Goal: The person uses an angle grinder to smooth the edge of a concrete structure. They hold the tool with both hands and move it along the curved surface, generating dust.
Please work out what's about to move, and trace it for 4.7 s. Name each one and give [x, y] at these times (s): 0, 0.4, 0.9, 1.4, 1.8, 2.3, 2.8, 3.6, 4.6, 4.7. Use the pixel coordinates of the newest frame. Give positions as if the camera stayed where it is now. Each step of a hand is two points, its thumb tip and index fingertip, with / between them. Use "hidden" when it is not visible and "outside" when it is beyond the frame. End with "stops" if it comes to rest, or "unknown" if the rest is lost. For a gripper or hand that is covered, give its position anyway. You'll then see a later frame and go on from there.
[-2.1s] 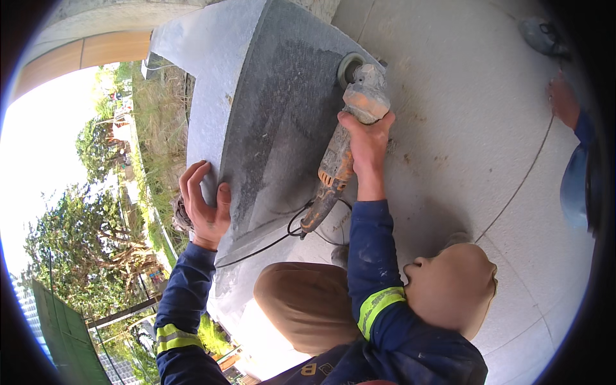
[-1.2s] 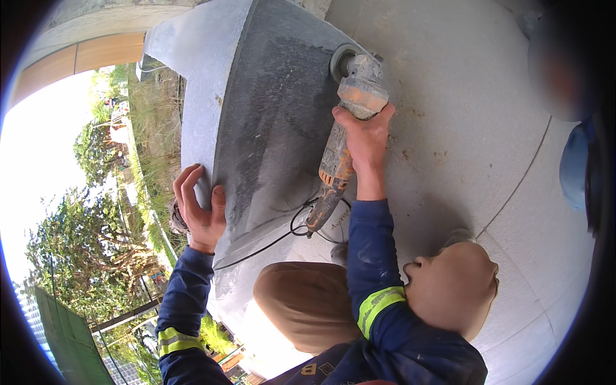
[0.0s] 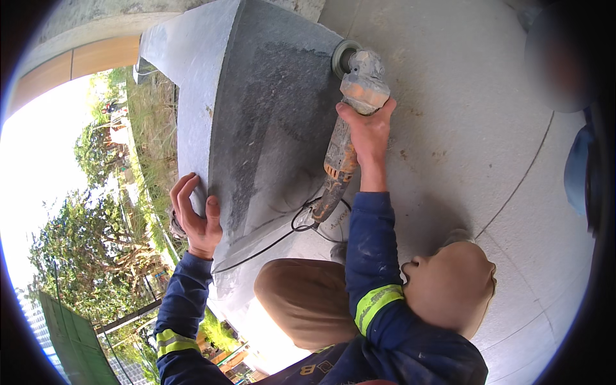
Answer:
dusty orange and gray angle grinder: [348, 127] [343, 126] [339, 125] [353, 153] [367, 159] [358, 155] [310, 129] [319, 133] [320, 134] [309, 135]
left hand: [212, 196]/[194, 177] [212, 194]/[194, 176] [217, 192]/[198, 174] [224, 191]/[206, 174] [229, 189]/[209, 173] [226, 187]/[201, 170] [220, 192]/[198, 174] stops
right hand: [341, 101]/[374, 97] [334, 107]/[368, 99] [327, 105]/[364, 90] [361, 124]/[357, 111] [389, 133]/[365, 122] [362, 130]/[373, 114] [289, 113]/[329, 86] [300, 119]/[339, 97] [302, 120]/[339, 102] [286, 122]/[328, 99]

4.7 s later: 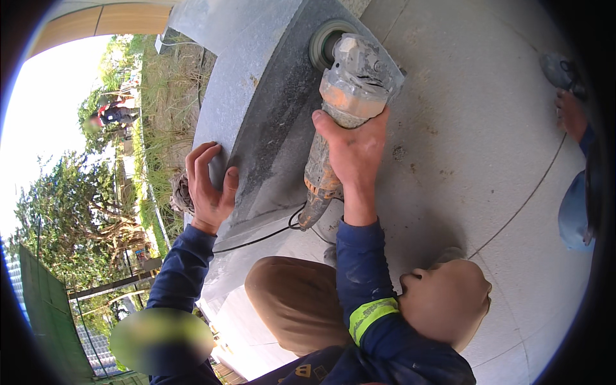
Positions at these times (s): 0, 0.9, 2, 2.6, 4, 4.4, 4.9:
dusty orange and gray angle grinder: [337, 128] [353, 138] [347, 132] [354, 142] [358, 140] [362, 137] [361, 135]
right hand: [319, 110]/[359, 98] [340, 121]/[373, 111] [333, 114]/[368, 106] [344, 122]/[370, 111] [350, 119]/[374, 112] [353, 116]/[379, 113] [353, 112]/[380, 110]

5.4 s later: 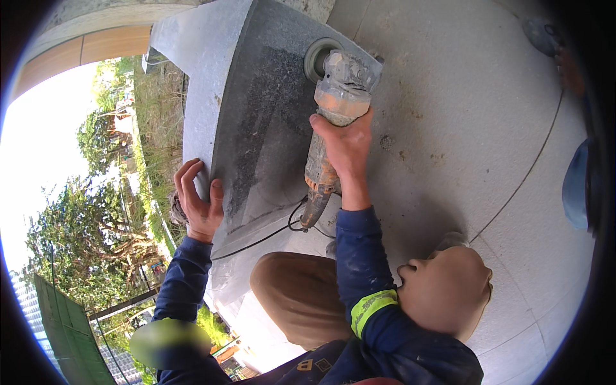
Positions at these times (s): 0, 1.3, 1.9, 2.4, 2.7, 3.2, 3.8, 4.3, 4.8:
dusty orange and gray angle grinder: [331, 132] [326, 141] [328, 145] [332, 143] [313, 142] [341, 145] [334, 143] [315, 140] [334, 150]
right hand: [316, 114]/[348, 104] [312, 125]/[347, 114] [310, 128]/[345, 116] [318, 127]/[350, 114] [293, 128]/[333, 111] [328, 127]/[360, 117] [323, 127]/[355, 113] [293, 128]/[332, 107] [318, 132]/[351, 121]

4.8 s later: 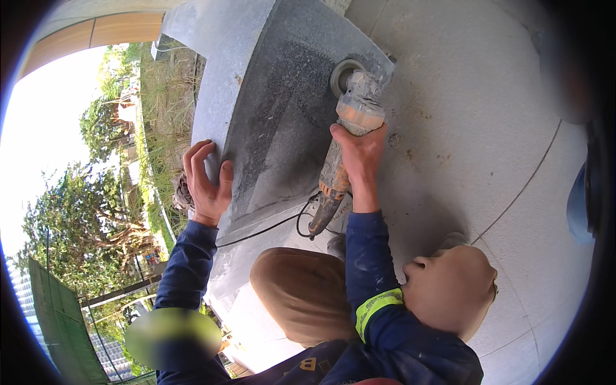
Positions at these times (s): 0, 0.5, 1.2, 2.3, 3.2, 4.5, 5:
dusty orange and gray angle grinder: [346, 143] [340, 138] [342, 140] [323, 137] [323, 138] [342, 145] [323, 135]
right hand: [332, 124]/[363, 116] [325, 122]/[358, 112] [327, 124]/[360, 115] [303, 129]/[345, 114] [304, 129]/[346, 113] [332, 129]/[364, 119] [306, 128]/[345, 113]

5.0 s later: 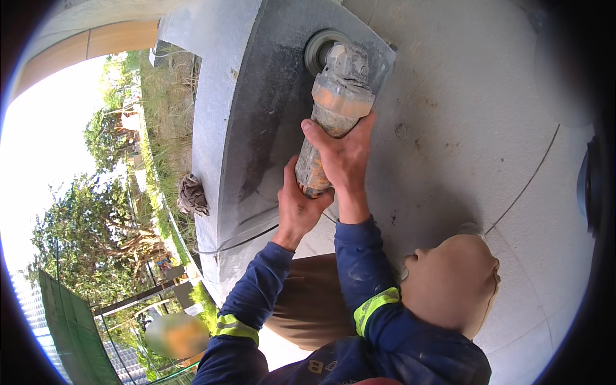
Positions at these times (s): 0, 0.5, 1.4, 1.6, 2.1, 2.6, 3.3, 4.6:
dusty orange and gray angle grinder: [328, 126] [325, 124] [324, 130] [329, 137] [325, 131] [312, 131] [319, 126] [335, 134]
left hand: [330, 188]/[299, 153] [329, 183]/[294, 151] [335, 192]/[292, 165] [337, 196]/[295, 169] [337, 195]/[291, 167] [328, 195]/[283, 169] [328, 192]/[286, 162] [344, 197]/[302, 166]
right hand: [310, 120]/[349, 102] [307, 116]/[344, 99] [310, 124]/[339, 108] [313, 128]/[342, 113] [309, 123]/[340, 107] [295, 123]/[331, 104] [302, 118]/[335, 103] [321, 123]/[347, 108]

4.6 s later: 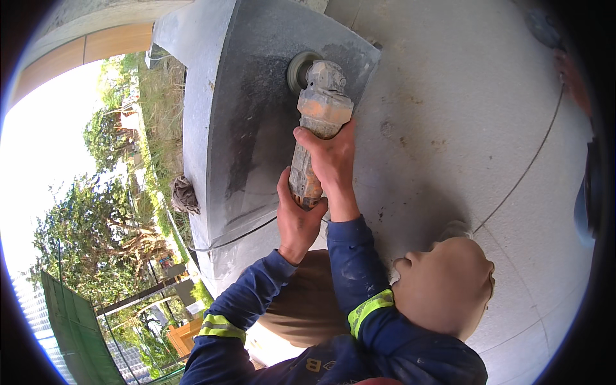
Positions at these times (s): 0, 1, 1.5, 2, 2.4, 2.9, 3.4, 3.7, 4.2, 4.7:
dusty orange and gray angle grinder: [315, 136] [328, 132] [325, 133] [329, 131] [335, 132] [332, 131] [336, 126] [333, 123] [335, 123] [332, 130]
left hand: [326, 196]/[285, 166] [341, 193]/[299, 164] [336, 193]/[296, 166] [331, 195]/[299, 185] [337, 197]/[303, 186] [337, 197]/[302, 186] [335, 194]/[301, 183] [333, 192]/[299, 179] [227, 152]/[190, 128] unknown
right hand: [299, 126]/[327, 110] [314, 121]/[338, 108] [312, 124]/[337, 108] [316, 118]/[342, 104] [322, 116]/[345, 103] [322, 116]/[343, 100] [326, 111]/[348, 98] [324, 108]/[346, 93] [324, 109]/[347, 97] [320, 117]/[345, 104]

